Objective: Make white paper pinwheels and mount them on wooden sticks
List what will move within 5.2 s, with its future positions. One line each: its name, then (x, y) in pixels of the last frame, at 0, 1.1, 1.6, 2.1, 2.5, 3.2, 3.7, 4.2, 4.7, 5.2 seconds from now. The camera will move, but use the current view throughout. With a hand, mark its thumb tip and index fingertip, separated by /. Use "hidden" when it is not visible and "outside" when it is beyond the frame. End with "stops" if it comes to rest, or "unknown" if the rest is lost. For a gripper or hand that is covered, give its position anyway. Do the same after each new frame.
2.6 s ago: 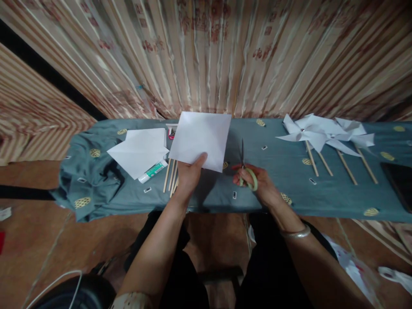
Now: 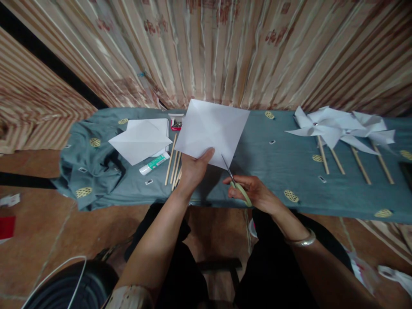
creased white paper square: (212, 132) (215, 135) (214, 136) (220, 138) (220, 139) (222, 143) stops
left hand: (215, 147)/(204, 135) (216, 151)/(207, 140) (216, 151)/(206, 139) (220, 153)/(210, 142) (220, 155)/(210, 143) (221, 158)/(211, 148) (221, 158)/(213, 151) (221, 158)/(212, 148) (220, 157)/(212, 149) (221, 159)/(214, 151)

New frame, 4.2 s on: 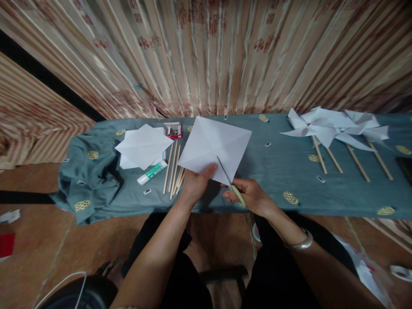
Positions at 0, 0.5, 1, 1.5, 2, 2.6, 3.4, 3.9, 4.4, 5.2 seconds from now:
creased white paper square: (215, 149) (215, 148) (216, 150) (214, 149) (203, 147) (230, 165) (221, 151) (199, 137) (208, 139) (209, 140)
green-handled scissors: (231, 185) (231, 184) (231, 184) (231, 185) (263, 178) (268, 162) (258, 159) (240, 186) stops
left hand: (217, 164)/(208, 154) (216, 164)/(209, 155) (217, 165)/(211, 157) (216, 165)/(208, 155) (206, 161)/(195, 149) (220, 178)/(219, 178) (217, 156)/(215, 152) (190, 144)/(193, 142) (200, 147)/(203, 146) (201, 148)/(204, 147)
right hand: (220, 197)/(223, 194) (220, 196)/(221, 192) (220, 196)/(223, 195) (220, 198)/(221, 193) (254, 186)/(250, 182) (250, 172)/(254, 164) (238, 165)/(244, 161) (234, 195)/(228, 193) stops

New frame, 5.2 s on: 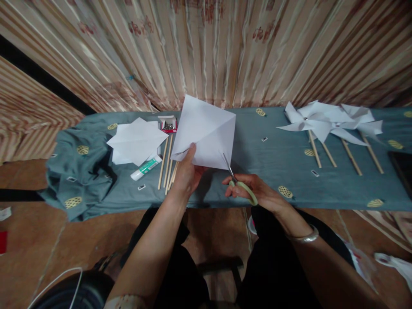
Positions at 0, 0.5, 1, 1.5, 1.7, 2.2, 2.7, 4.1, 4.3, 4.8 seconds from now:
creased white paper square: (204, 134) (204, 135) (204, 135) (203, 135) (207, 136) (208, 138) (209, 137) (217, 143) stops
left hand: (196, 142)/(198, 141) (194, 143)/(198, 140) (194, 143)/(197, 139) (194, 142)/(196, 139) (196, 143)/(199, 140) (199, 145)/(202, 142) (201, 145)/(204, 143) (210, 148)/(210, 150) (211, 149)/(210, 152) (208, 150)/(211, 151)
right hand: (227, 191)/(223, 186) (226, 194)/(222, 189) (226, 197)/(222, 189) (226, 198)/(221, 189) (225, 198)/(221, 188) (225, 198)/(221, 188) (225, 197)/(223, 188) (225, 193)/(225, 187) (225, 193)/(230, 191) (224, 191)/(229, 191)

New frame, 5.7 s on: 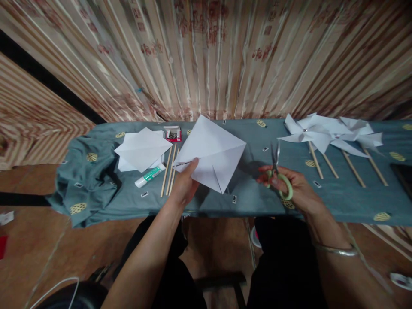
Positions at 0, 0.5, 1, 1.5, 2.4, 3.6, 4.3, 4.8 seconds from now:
creased white paper square: (211, 153) (234, 176) (227, 160) (203, 148) (208, 149) (210, 150) stops
green-handled scissors: (277, 172) (267, 168) (261, 163) (243, 186) (239, 192) stops
left hand: (199, 157)/(198, 152) (222, 170)/(221, 169) (240, 176)/(232, 167) (201, 156)/(193, 146) (207, 157)/(196, 143) (207, 159)/(202, 149) (208, 158)/(201, 148) (207, 159)/(203, 151)
right hand: (263, 179)/(258, 172) (249, 179)/(253, 170) (243, 166)/(246, 162) (232, 194)/(231, 191) (229, 206)/(232, 205) stops

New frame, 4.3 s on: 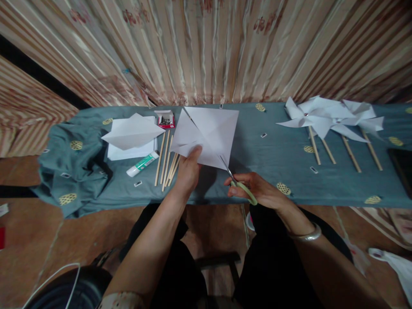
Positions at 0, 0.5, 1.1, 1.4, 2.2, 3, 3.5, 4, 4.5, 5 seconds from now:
creased white paper square: (205, 136) (206, 136) (204, 135) (203, 135) (203, 135) (210, 138) (212, 140) (212, 140) (214, 141) (215, 143)
left hand: (202, 145)/(195, 134) (202, 146)/(198, 138) (202, 146)/(199, 137) (201, 146)/(199, 140) (209, 152)/(202, 138) (213, 156)/(207, 144) (215, 158)/(209, 146) (215, 160)/(210, 151) (217, 161)/(211, 153) (218, 163)/(212, 154)

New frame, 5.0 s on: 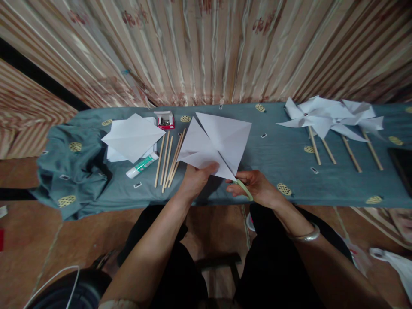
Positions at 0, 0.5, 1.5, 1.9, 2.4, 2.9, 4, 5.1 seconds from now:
creased white paper square: (215, 144) (216, 146) (201, 139) (202, 146) (222, 154) (217, 143) (205, 128) (205, 130)
green-handled scissors: (236, 179) (236, 178) (239, 188) (274, 157) (266, 149) (253, 152) (236, 178) (234, 178)
left hand: (219, 164)/(212, 155) (220, 165)/(213, 155) (202, 149)/(196, 138) (199, 156)/(195, 147) (204, 150)/(212, 149) (210, 143)/(211, 139) (195, 133)/(194, 128) (192, 134)/(195, 128)
right hand: (224, 194)/(224, 188) (224, 191)/(224, 188) (231, 202)/(232, 200) (259, 163)/(254, 160) (248, 156)/(250, 151) (233, 156)/(240, 150) (226, 184)/(225, 190) (223, 188)/(225, 188)

